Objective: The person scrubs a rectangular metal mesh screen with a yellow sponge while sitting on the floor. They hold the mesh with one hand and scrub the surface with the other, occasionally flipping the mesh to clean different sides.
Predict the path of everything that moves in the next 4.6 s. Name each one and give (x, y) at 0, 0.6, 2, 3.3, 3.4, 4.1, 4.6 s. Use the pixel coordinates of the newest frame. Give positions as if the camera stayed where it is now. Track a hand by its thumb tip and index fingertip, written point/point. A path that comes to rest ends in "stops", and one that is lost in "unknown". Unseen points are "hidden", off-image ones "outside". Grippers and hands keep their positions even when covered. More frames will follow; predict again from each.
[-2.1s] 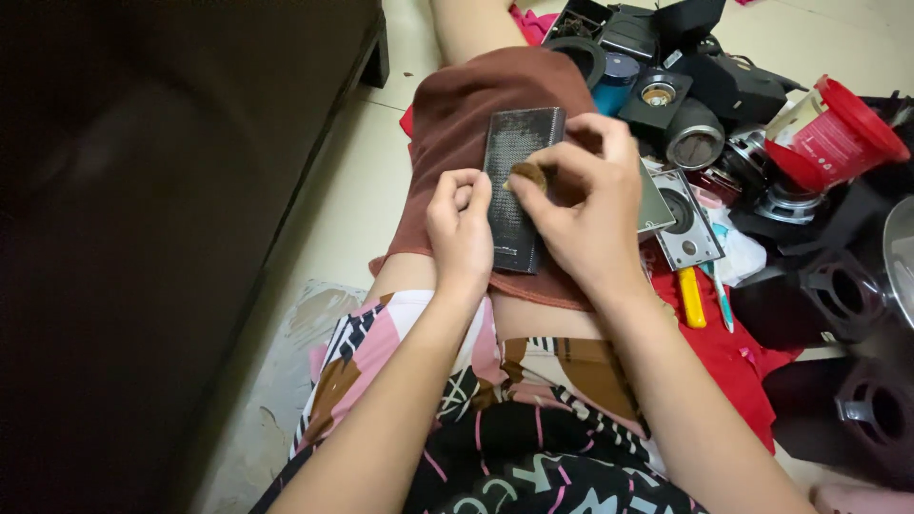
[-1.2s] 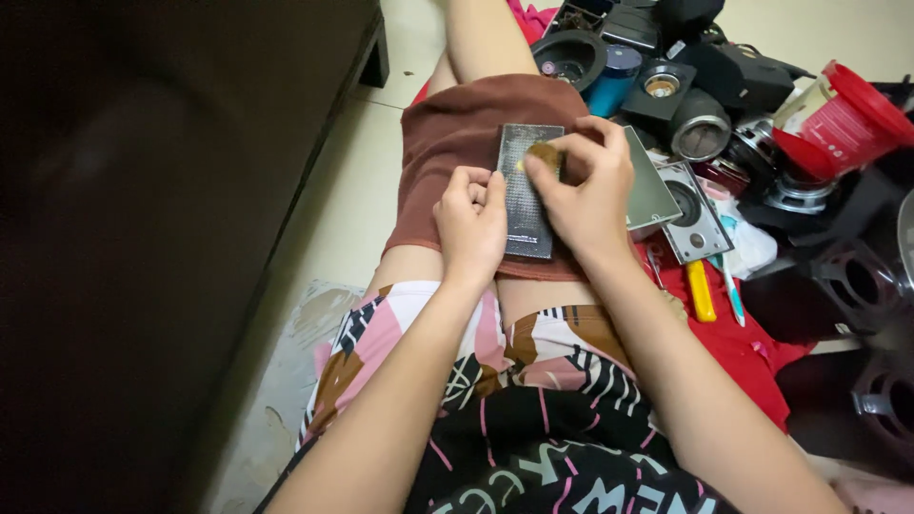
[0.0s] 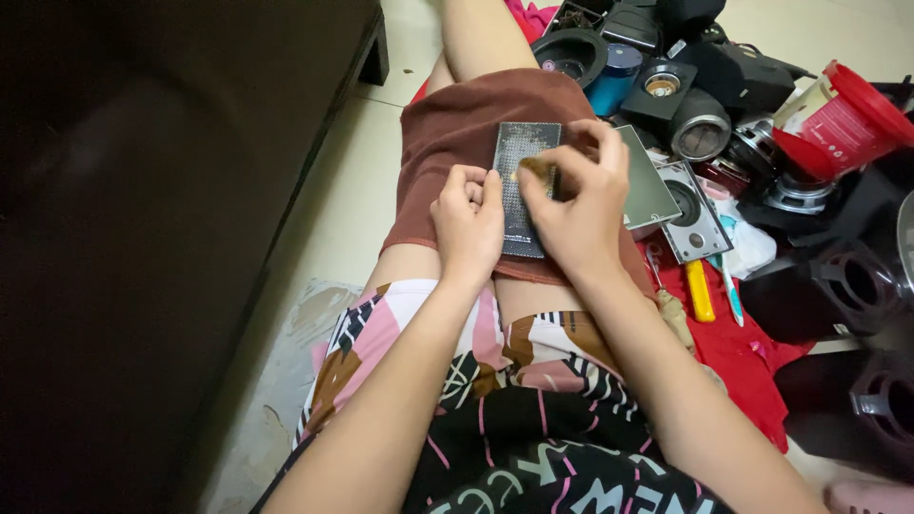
small yellow scrubbing pad: (534, 170) (538, 167) (531, 182) (546, 168) (536, 177) (540, 169) (528, 187)

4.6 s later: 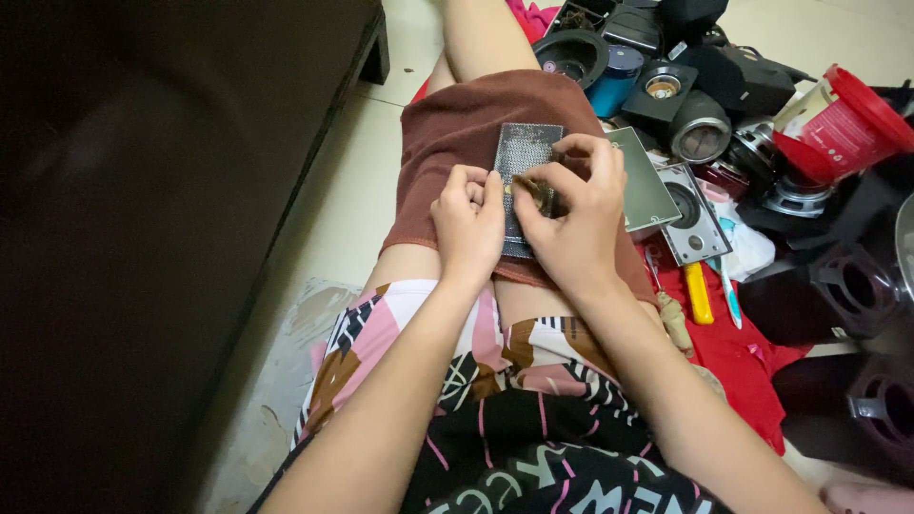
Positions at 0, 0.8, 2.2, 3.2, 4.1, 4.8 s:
left hand: (492, 179)/(491, 184) (494, 179)/(493, 183) (491, 179)/(492, 183) (478, 174)/(491, 184) stops

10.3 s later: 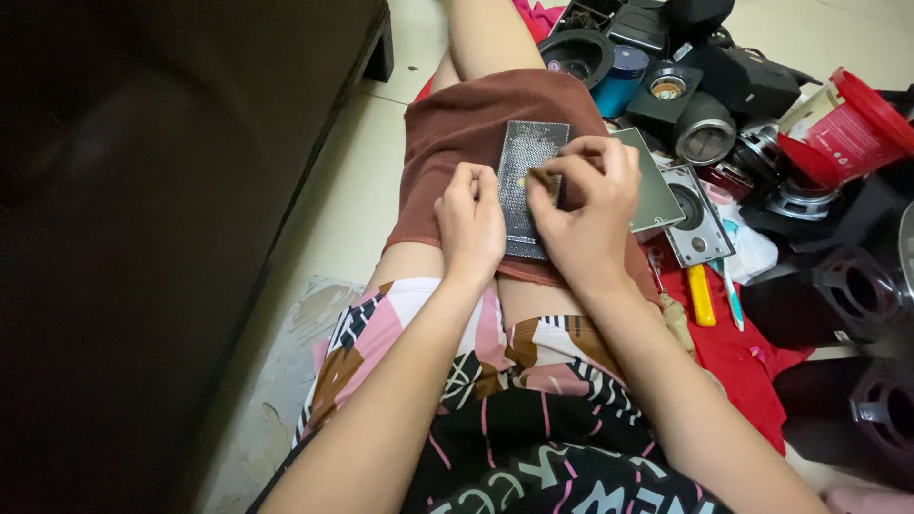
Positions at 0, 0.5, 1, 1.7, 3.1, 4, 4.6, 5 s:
black rectangular metal mesh screen: (531, 190) (529, 190) (531, 189) (531, 190) (529, 189) (538, 180) (551, 173) (554, 169)
small yellow scrubbing pad: (540, 178) (545, 174) (546, 174) (536, 186) (541, 171) (521, 178) (535, 171) (538, 165)
left hand: (484, 174)/(496, 186) (485, 174)/(495, 185) (484, 174)/(496, 186) (484, 172)/(495, 184) (482, 170)/(495, 185) (456, 171)/(456, 153) (414, 108)/(429, 94) (443, 87)/(442, 75)
right hand: (532, 176)/(539, 176) (535, 172)/(545, 170) (536, 170)/(545, 171) (525, 179)/(531, 181) (521, 181)/(557, 138) (506, 191)/(566, 96) (525, 187)/(581, 100) (526, 181)/(590, 98)

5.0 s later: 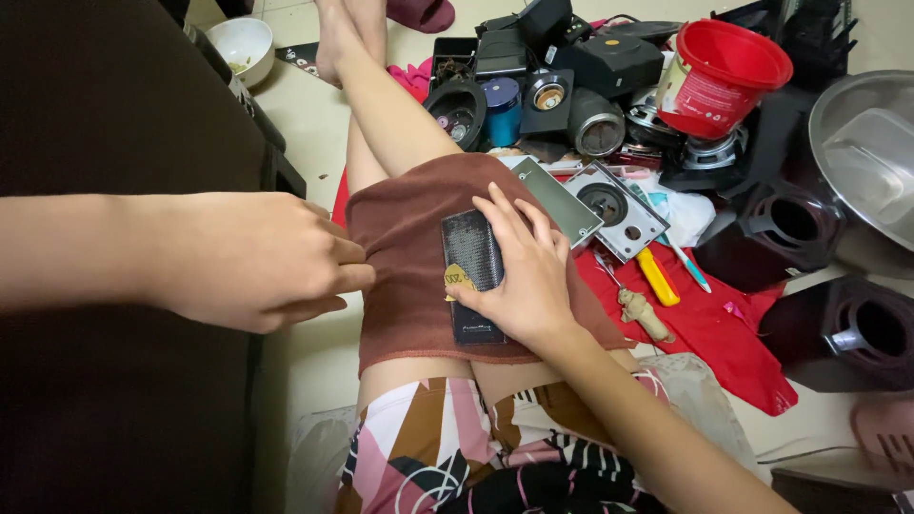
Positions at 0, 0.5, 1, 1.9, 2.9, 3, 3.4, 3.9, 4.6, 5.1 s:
black rectangular metal mesh screen: (474, 277) (480, 286) (470, 296) (430, 337) (399, 332) (403, 334) (397, 330) (411, 338) (415, 333) (405, 332)
small yellow scrubbing pad: (458, 280) (466, 291) (478, 261) (432, 294) (416, 344) (417, 344) (416, 331) (416, 333) (422, 303) (412, 315)
left hand: (328, 299)/(322, 287) (375, 269)/(381, 256) (410, 272)/(410, 269) (434, 333)/(435, 324) (365, 316)/(402, 320) (367, 315)/(407, 319) (357, 316)/(395, 313) (352, 319)/(397, 310) (359, 315)/(398, 314) (348, 317)/(388, 306)
right hand: (455, 295)/(475, 201) (459, 303)/(479, 207) (468, 268)/(466, 215) (417, 317)/(428, 255) (402, 370)/(394, 312) (401, 369)/(393, 316) (404, 356)/(396, 309) (399, 355)/(404, 327) (402, 316)/(404, 319) (394, 339)/(398, 320)

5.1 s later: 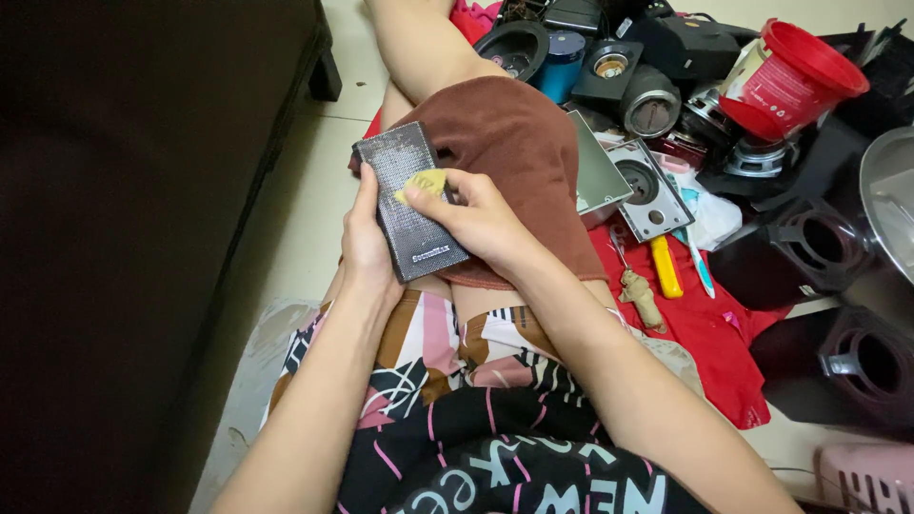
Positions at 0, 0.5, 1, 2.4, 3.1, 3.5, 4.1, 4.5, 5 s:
black rectangular metal mesh screen: (411, 201) (387, 191) (403, 196) (418, 202) (368, 199) (376, 198) (373, 195) (370, 196) (395, 192)
small yellow scrubbing pad: (423, 184) (396, 226) (409, 203) (425, 172) (417, 190) (415, 188) (412, 192) (419, 189) (403, 188)
left hand: (363, 162)/(402, 175) (329, 163)/(377, 165) (389, 162)/(398, 173) (376, 167)/(405, 177) (313, 187)/(355, 188) (318, 184)/(362, 187) (316, 182)/(362, 188) (314, 184)/(360, 190) (346, 165)/(382, 163)
right hand: (400, 197)/(408, 189) (389, 248)/(398, 200) (397, 222)/(409, 197) (423, 164)/(423, 184) (406, 197)/(403, 186) (410, 196)/(412, 197) (407, 200)/(409, 200) (402, 196)/(400, 195) (396, 198)/(418, 217)

